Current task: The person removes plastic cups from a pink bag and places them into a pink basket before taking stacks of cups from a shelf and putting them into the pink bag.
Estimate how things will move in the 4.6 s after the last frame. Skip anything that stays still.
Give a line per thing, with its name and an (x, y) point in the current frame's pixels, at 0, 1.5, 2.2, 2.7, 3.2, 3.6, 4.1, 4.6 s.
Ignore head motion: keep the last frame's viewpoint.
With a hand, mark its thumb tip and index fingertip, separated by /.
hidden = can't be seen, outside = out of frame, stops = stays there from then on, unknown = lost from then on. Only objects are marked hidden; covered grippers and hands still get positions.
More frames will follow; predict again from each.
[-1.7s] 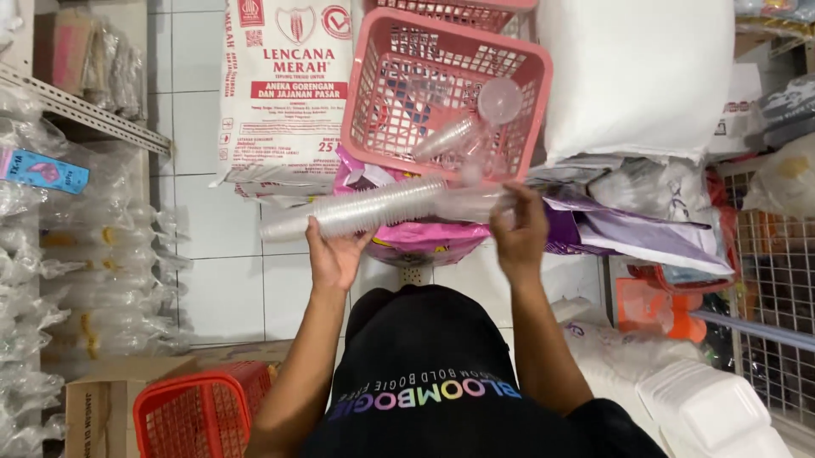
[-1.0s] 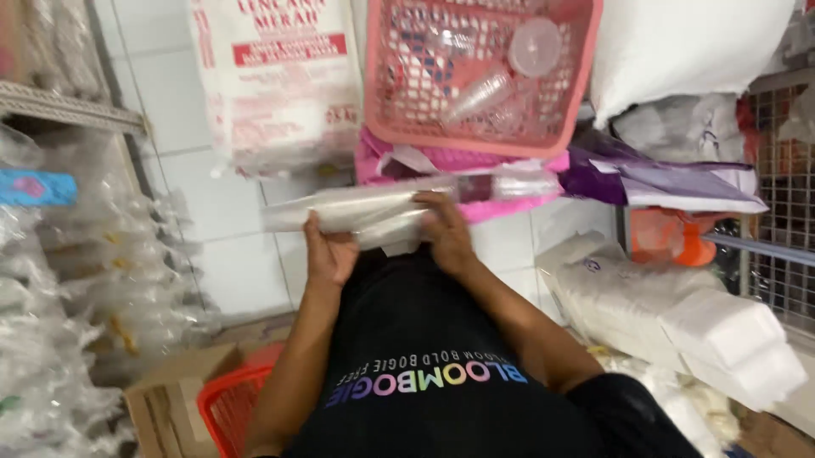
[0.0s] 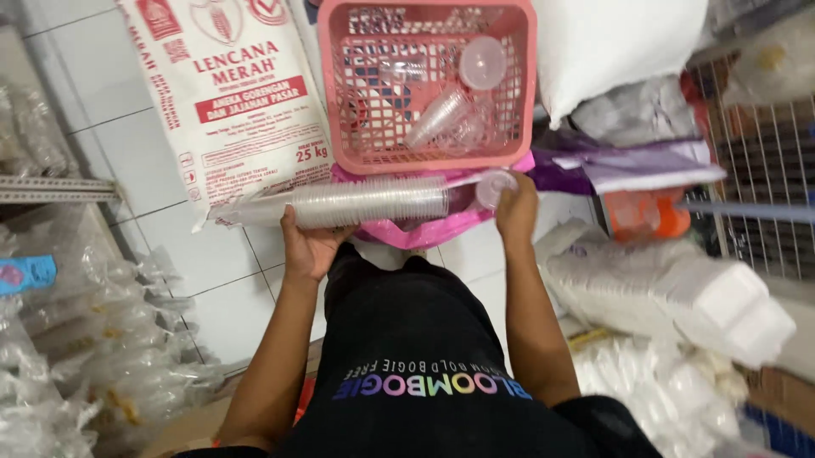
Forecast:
long stack of clear plastic cups: (344, 204) (328, 248) (296, 146) (285, 159) (396, 176) (553, 290) (648, 317) (619, 325)
short stack of clear plastic cups: (437, 118) (439, 97) (439, 141) hidden hidden hidden hidden hidden
few nested clear plastic cups: hidden hidden hidden (457, 157) (476, 136) stops
left hand: (284, 207)/(318, 187) (262, 295)/(283, 257) (227, 145)/(267, 132) (204, 140)/(256, 134) (309, 132)/(363, 134) (500, 212)/(504, 240) (460, 227)/(455, 225) (438, 237)/(431, 226)
right hand: (504, 190)/(511, 168) (448, 97)/(455, 73) (459, 147)/(476, 111) (455, 164)/(464, 145) (596, 176)/(573, 166) (544, 214)/(513, 193) (648, 242)/(622, 219) (599, 247)/(568, 226)

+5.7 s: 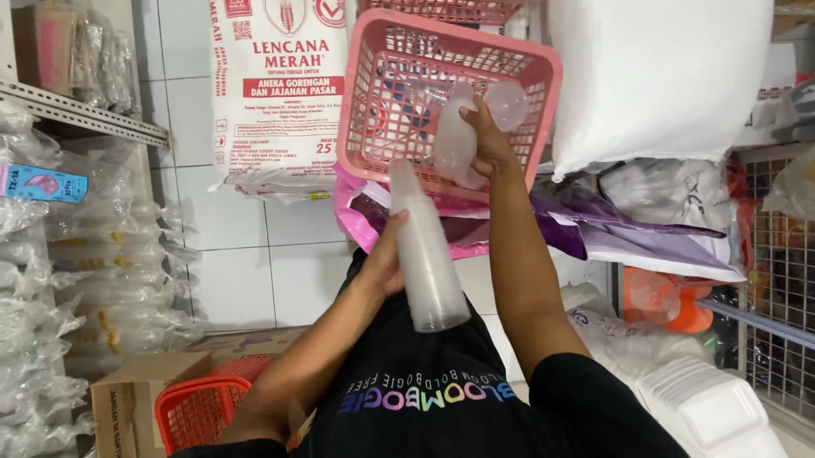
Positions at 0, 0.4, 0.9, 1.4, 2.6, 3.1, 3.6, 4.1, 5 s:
long stack of clear plastic cups: (425, 248) (469, 250) (556, 328) (597, 333) outside (594, 448) (624, 421) (508, 391) (439, 368)
medium stack of clear plastic cups: (456, 134) (399, 120) stops
clear plastic sleeve: hidden hidden hidden (449, 220) (385, 316) (479, 342) (527, 352) (449, 332) (396, 300)
left hand: (406, 212)/(429, 213) (439, 223)/(457, 235) (438, 226)/(432, 214) (432, 231)/(435, 227) (367, 360)/(382, 368) (469, 379)/(467, 366) (538, 422)/(543, 411) (473, 410)/(470, 404) (406, 366)/(407, 358)
right hand: (460, 109)/(472, 92) (455, 185)/(463, 161) (570, 280)/(539, 263) (605, 283)/(572, 261) (441, 456)/(397, 381) (550, 430)/(495, 380) (589, 380)/(545, 376) (484, 351)/(468, 357) (441, 332)/(426, 314)

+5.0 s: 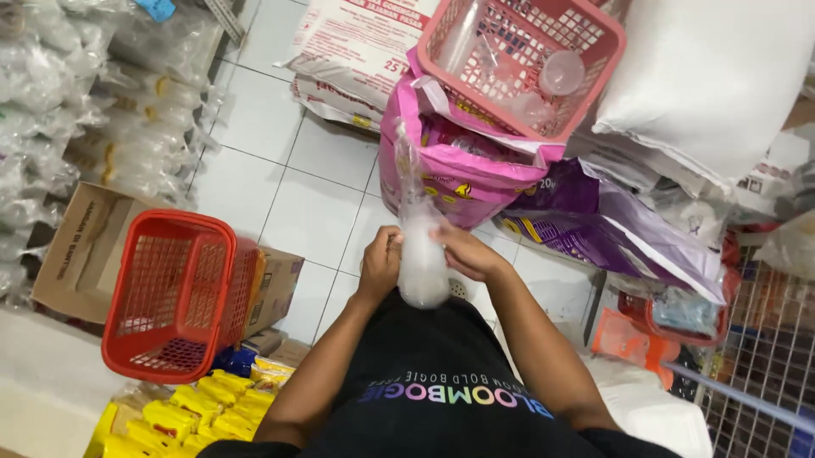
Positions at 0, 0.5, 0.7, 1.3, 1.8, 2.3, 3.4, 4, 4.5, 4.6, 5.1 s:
long stack of clear plastic cups: (422, 258) (387, 234) (374, 215) (377, 162) (375, 149) (234, 50) outside hidden hidden hidden hidden
medium stack of clear plastic cups: (463, 36) (463, 36) (463, 36) (463, 36) (463, 36) (463, 36) (463, 36) (463, 36) (463, 36) (463, 36) (480, 31)
clear plastic sleeve: (410, 178) (389, 205) (376, 203) (382, 180) (376, 144) (247, 25) outside hidden hidden hidden hidden
left hand: (397, 236)/(398, 236) (363, 226)/(365, 225) (351, 216)/(359, 214) (346, 178)/(351, 176) (365, 144)/(368, 143) (192, 89)/(163, 77) outside outside (353, 90)/(361, 89) (386, 89)/(391, 87) (462, 83)/(488, 65)
right hand: (437, 224)/(426, 216) (392, 204)/(394, 203) (387, 176)/(391, 184) (422, 145)/(428, 138) (365, 165)/(355, 128) outside outside outside (415, 125)/(421, 126) (424, 122)/(430, 123) (464, 134)/(467, 136)

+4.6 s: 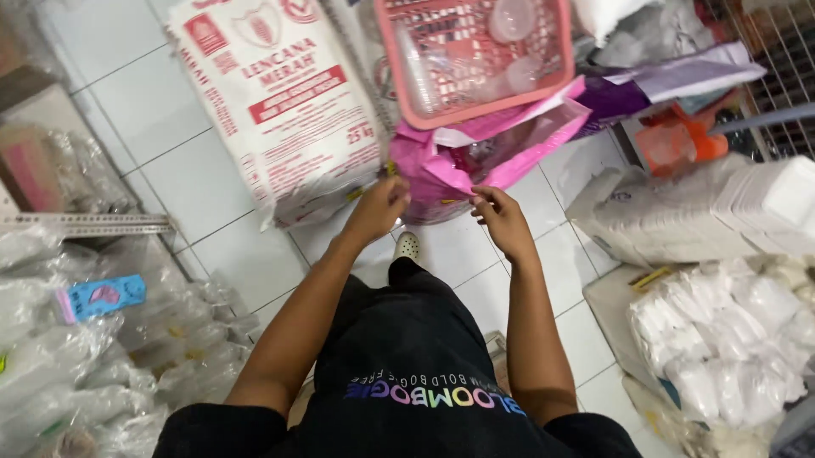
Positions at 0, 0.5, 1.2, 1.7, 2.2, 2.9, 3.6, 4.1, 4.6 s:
medium stack of clear plastic cups: (415, 70) (401, 45) (474, 50) (462, 109) (507, 115) (381, 151) (317, 152) (362, 146) (375, 186)
few nested clear plastic cups: (520, 76) (520, 76) (520, 76) (495, 59) (556, 123) hidden hidden hidden hidden
clear plastic cup: hidden (440, 41) (440, 41) (440, 41) (440, 41) (440, 41) (408, 47) hidden hidden
left hand: (407, 195)/(404, 187) (419, 103)/(426, 66) (450, 68)/(452, 57) (419, 111)/(445, 100) (437, 132)/(445, 118) (338, 160)/(355, 145) (276, 157)/(300, 142) (318, 144)/(340, 132) (329, 198)/(346, 176)
right hand: (476, 198)/(471, 188) (513, 176)/(506, 169) (476, 95)/(481, 63) (500, 82)/(503, 43) (561, 139)/(549, 99) (484, 81)/(473, 35) (422, 46)/(421, 31) (435, 139)/(431, 112) (525, 65)/(535, 53)

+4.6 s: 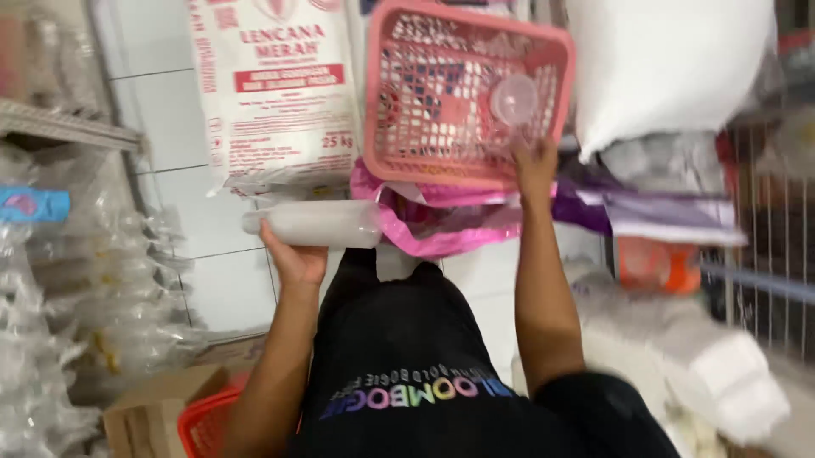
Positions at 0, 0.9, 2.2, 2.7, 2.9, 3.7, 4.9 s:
medium stack of clear plastic cups: (313, 224) (343, 314) (632, 347) (569, 312) (525, 320) (297, 359) outside
clear plastic sleeve with purple print: hidden hidden (415, 214) (361, 234) (310, 250) outside outside
left hand: (267, 218)/(297, 200) (287, 317)/(313, 287) (399, 211)/(393, 208) (331, 229)/(332, 239) (240, 278)/(258, 290) outside outside
right hand: (515, 152)/(529, 144) (427, 330)/(424, 299) (627, 291)/(591, 277) (544, 267)/(502, 250) (487, 279)/(443, 261) (232, 373)/(203, 358) outside

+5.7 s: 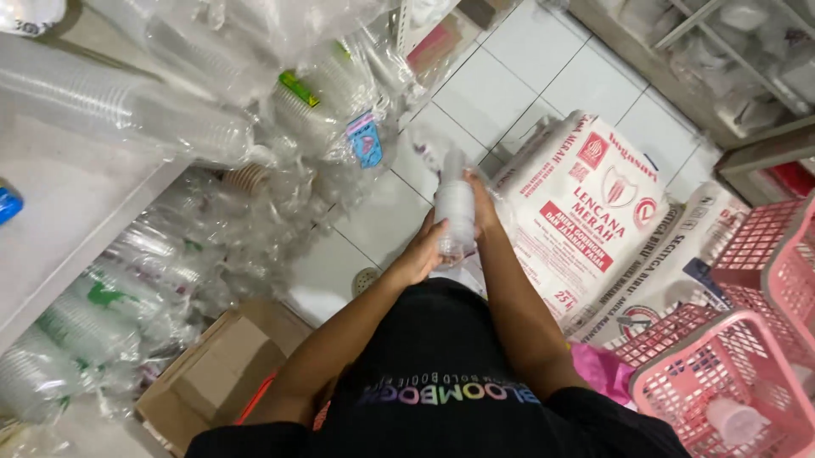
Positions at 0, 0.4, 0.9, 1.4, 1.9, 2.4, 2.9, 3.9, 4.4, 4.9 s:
medium stack of clear plastic cups: (455, 206) (432, 250) (388, 251) (410, 307) (394, 300) (394, 290) (409, 269) (339, 327) (319, 286) (105, 148)
clear plastic sleeve with purple print: (452, 248) (437, 275) (403, 274) (421, 326) (413, 335) (406, 319) (406, 291) (346, 331) (336, 312) (136, 167)
single clear plastic cup: (424, 146) (424, 146) (424, 146) (424, 146) (424, 146) (411, 144) (463, 133) hidden hidden hidden
left hand: (444, 222)/(446, 205) (418, 256)/(421, 265) (378, 272)/(375, 262) (388, 317)/(390, 317) (385, 356)/(382, 353) (377, 327)/(377, 326) (387, 282)/(391, 282) (402, 326)/(404, 318) (323, 312)/(272, 291) (57, 148)/(19, 120)
right hand: (463, 171)/(447, 175) (436, 214)/(429, 211) (393, 227)/(397, 229) (432, 264)/(437, 266) (403, 246)/(407, 220) (411, 225)/(429, 215) (440, 268)/(444, 250) (378, 307)/(358, 287) (368, 306)/(366, 273) (242, 263)/(232, 200)

